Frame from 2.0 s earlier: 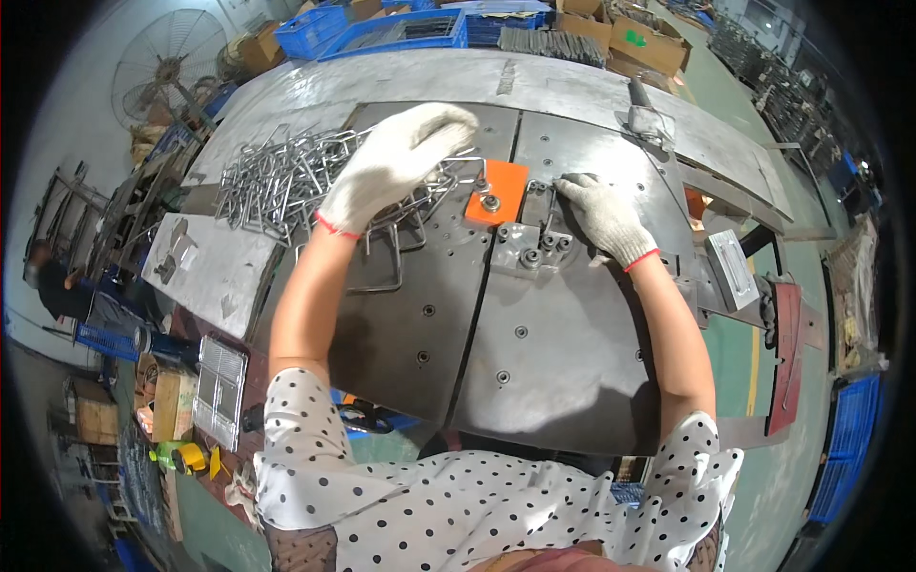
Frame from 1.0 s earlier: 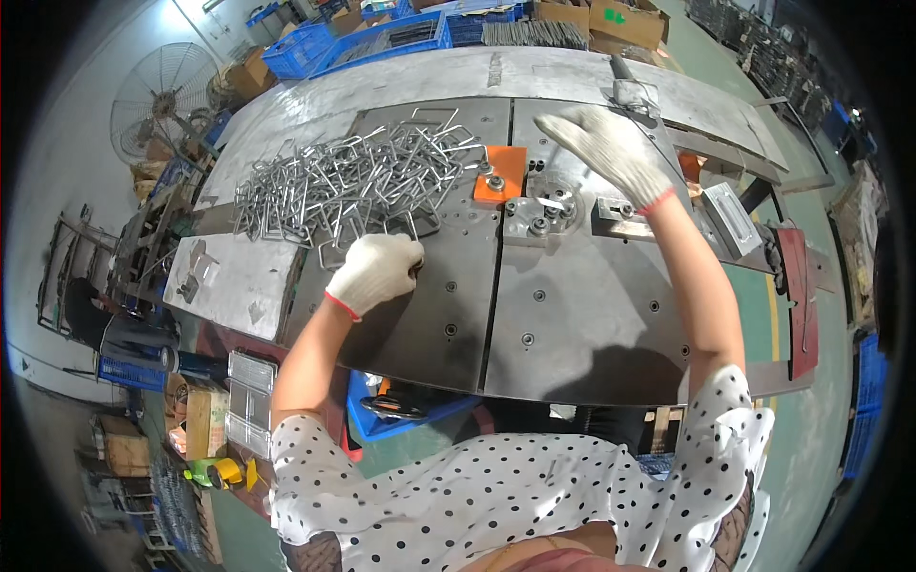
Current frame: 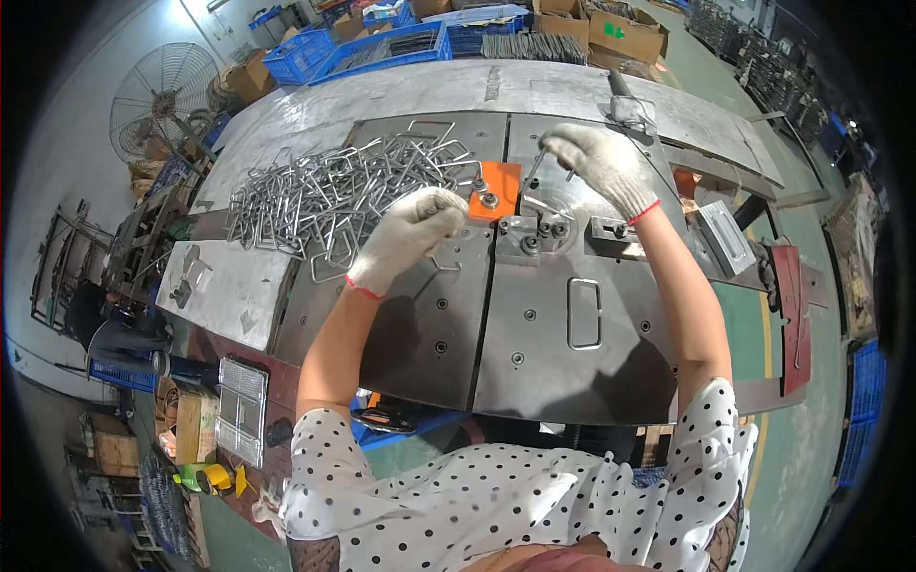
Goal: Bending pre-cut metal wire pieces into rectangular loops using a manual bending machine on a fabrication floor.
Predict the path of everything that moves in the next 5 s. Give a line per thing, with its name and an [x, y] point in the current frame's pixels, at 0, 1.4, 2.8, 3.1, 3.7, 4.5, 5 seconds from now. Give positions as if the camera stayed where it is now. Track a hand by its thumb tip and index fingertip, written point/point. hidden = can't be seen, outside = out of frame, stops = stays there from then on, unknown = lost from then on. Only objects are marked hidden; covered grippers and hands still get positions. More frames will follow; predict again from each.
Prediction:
bent steel wire loop: [541, 166] [539, 203] stops
left hand: [458, 215]/[462, 217] [456, 165]/[468, 174] [547, 163]/[555, 168] [548, 164]/[555, 169] stops
right hand: [550, 142]/[549, 143] [562, 192]/[546, 182] [564, 196]/[547, 183] [562, 195]/[546, 182] [562, 195]/[546, 184] stops

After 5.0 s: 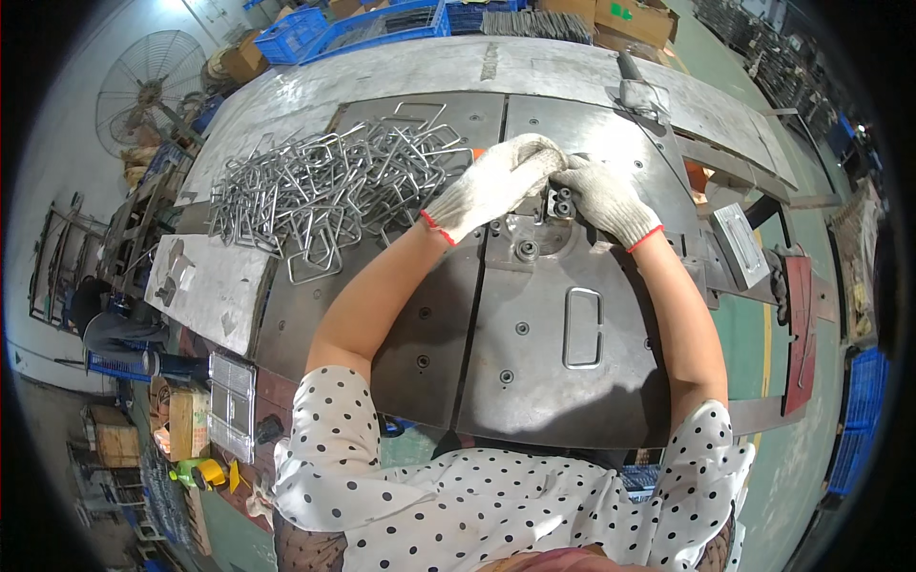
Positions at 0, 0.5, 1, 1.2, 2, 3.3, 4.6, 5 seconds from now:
bent steel wire loop: [544, 200] [543, 199] [542, 198] [542, 200] [545, 197] [538, 334] stops
bent steel wire loop: hidden hidden hidden hidden hidden [426, 220] [547, 194] [537, 194]
left hand: [556, 159]/[562, 166] [555, 158]/[561, 166] [555, 158]/[561, 166] [556, 158]/[561, 166] [457, 134]/[460, 119] [404, 177]/[423, 163] [451, 200]/[461, 188] [548, 151]/[553, 143]
right hand: [572, 188]/[547, 172] [575, 187]/[549, 168] [577, 186]/[551, 168] [578, 187]/[551, 168] [568, 184]/[554, 168] [506, 279]/[533, 272] [564, 179]/[551, 165] [563, 185]/[546, 173]

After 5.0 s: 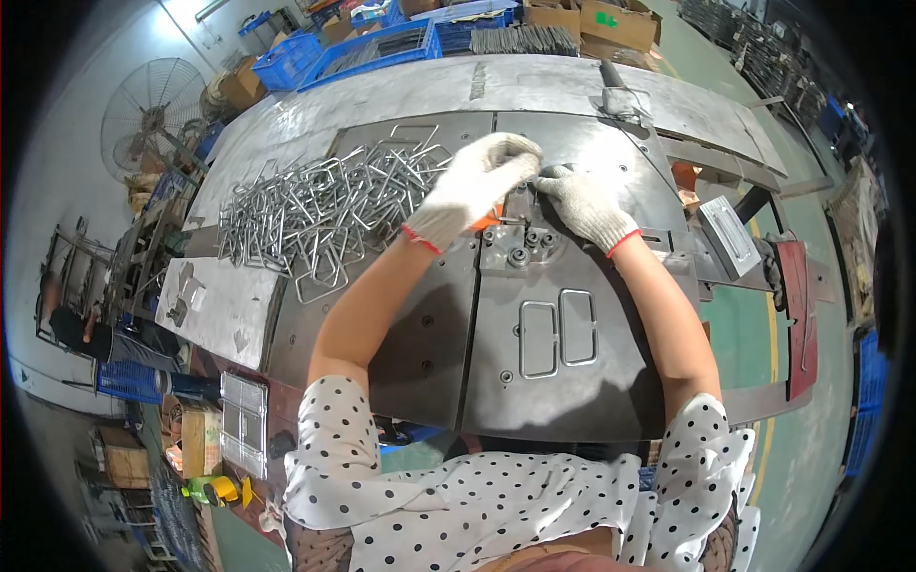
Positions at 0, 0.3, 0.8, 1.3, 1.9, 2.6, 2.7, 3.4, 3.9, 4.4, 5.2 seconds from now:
left hand: [531, 163]/[537, 156] [534, 167]/[543, 163] [536, 176]/[542, 175] [541, 178]/[547, 178] [536, 178]/[543, 181] [543, 179]/[549, 183] stops

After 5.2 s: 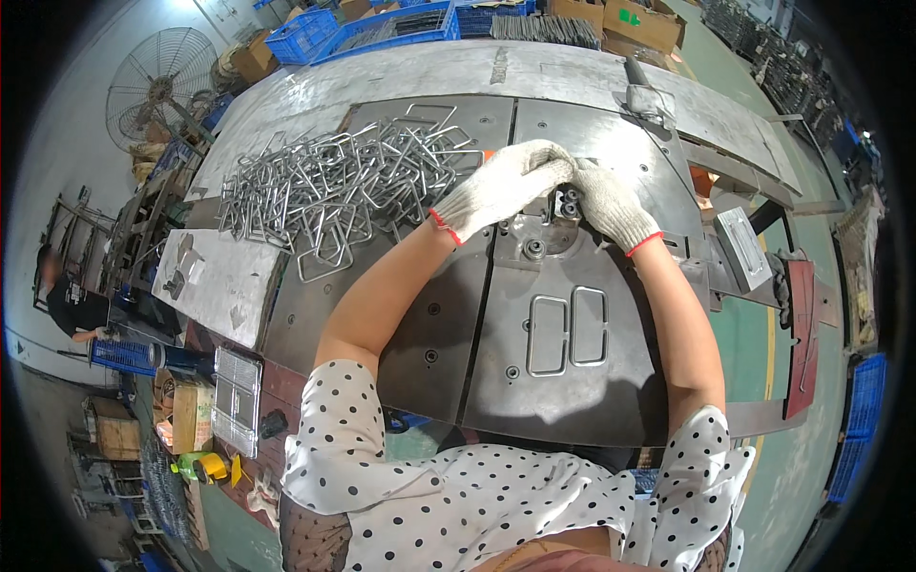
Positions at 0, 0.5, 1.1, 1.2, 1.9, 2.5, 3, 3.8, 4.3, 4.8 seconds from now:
bent steel wire loop: [552, 203] [552, 198] [553, 197] [555, 196] [517, 321] [497, 336] [494, 328] stops
bent steel wire loop: hidden hidden hidden hidden hidden [335, 192] [363, 184] [447, 212] [539, 190] [541, 184]
left hand: [568, 169]/[573, 174] [410, 182]/[405, 167] [419, 231]/[410, 214] [425, 239]/[417, 226] [378, 198]/[392, 169] [339, 182]/[334, 184] [366, 153]/[362, 134] [445, 202]/[459, 190] stops
right hand: [579, 189]/[559, 168] [569, 187]/[558, 168] [510, 158]/[541, 166] [509, 156]/[540, 166] [479, 276]/[511, 269] [452, 297]/[467, 277] [505, 222]/[506, 191] [521, 178]/[528, 172] [538, 176]/[546, 153] [519, 140]/[534, 149]

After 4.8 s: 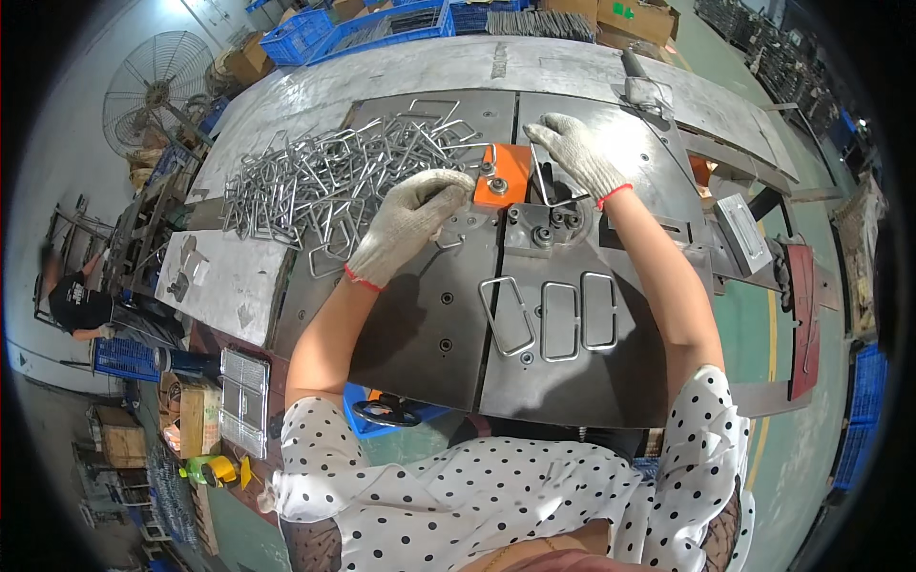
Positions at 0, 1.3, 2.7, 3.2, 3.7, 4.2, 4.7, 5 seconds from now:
bent steel wire loop: [545, 174] [552, 191] stops
left hand: [461, 192]/[469, 188] [452, 186]/[466, 186] [560, 151]/[569, 156] [559, 155]/[568, 158] [563, 157]/[573, 160] stops
right hand: [523, 132]/[537, 141] [572, 167]/[559, 157] [569, 182]/[555, 168] [570, 180]/[557, 166] [570, 179]/[556, 164] [573, 178]/[558, 164] stops

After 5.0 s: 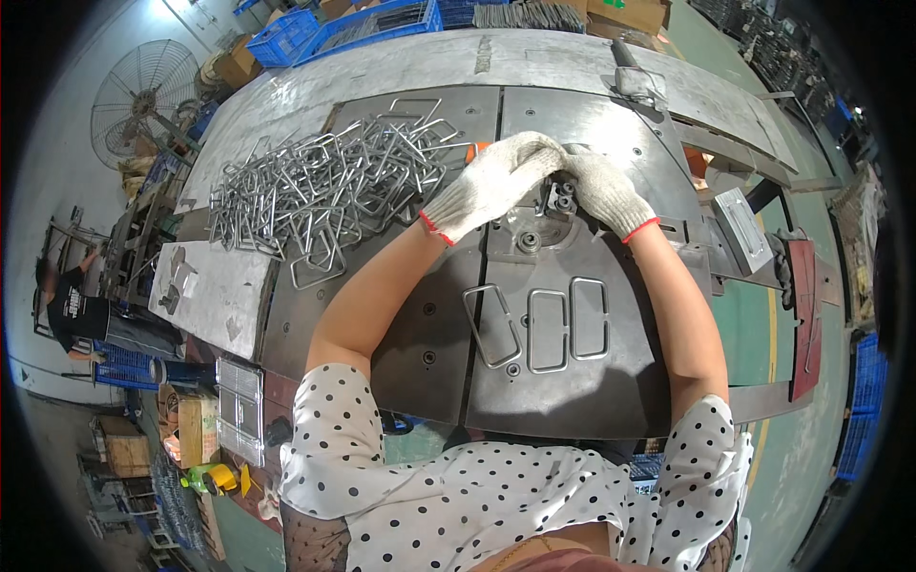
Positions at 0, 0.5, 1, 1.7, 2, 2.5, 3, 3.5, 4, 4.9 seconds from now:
bent steel wire loop: [542, 194] [545, 194] [543, 188] [541, 186] [540, 185] [546, 184] [550, 187] [439, 328] [440, 314] [440, 314]
bent steel wire loop: hidden hidden [415, 112] [418, 109] [418, 117] [397, 236] [409, 233] [398, 218] [418, 228] [525, 169]
left hand: [554, 159]/[563, 160] [556, 157]/[564, 158] [405, 137]/[405, 124] [454, 130]/[456, 125] [406, 131]/[421, 113] [393, 210]/[399, 192] [404, 212]/[409, 195] [394, 202]/[395, 186] [411, 213]/[415, 195] [376, 194]/[397, 188]
right hand: [567, 174]/[549, 162] [570, 172]/[550, 157] [567, 170]/[550, 154] [562, 172]/[546, 156] [563, 171]/[551, 158] [542, 149]/[536, 144] [501, 139]/[529, 150] [388, 297]/[413, 280] [422, 217]/[426, 176] [540, 150]/[538, 140]

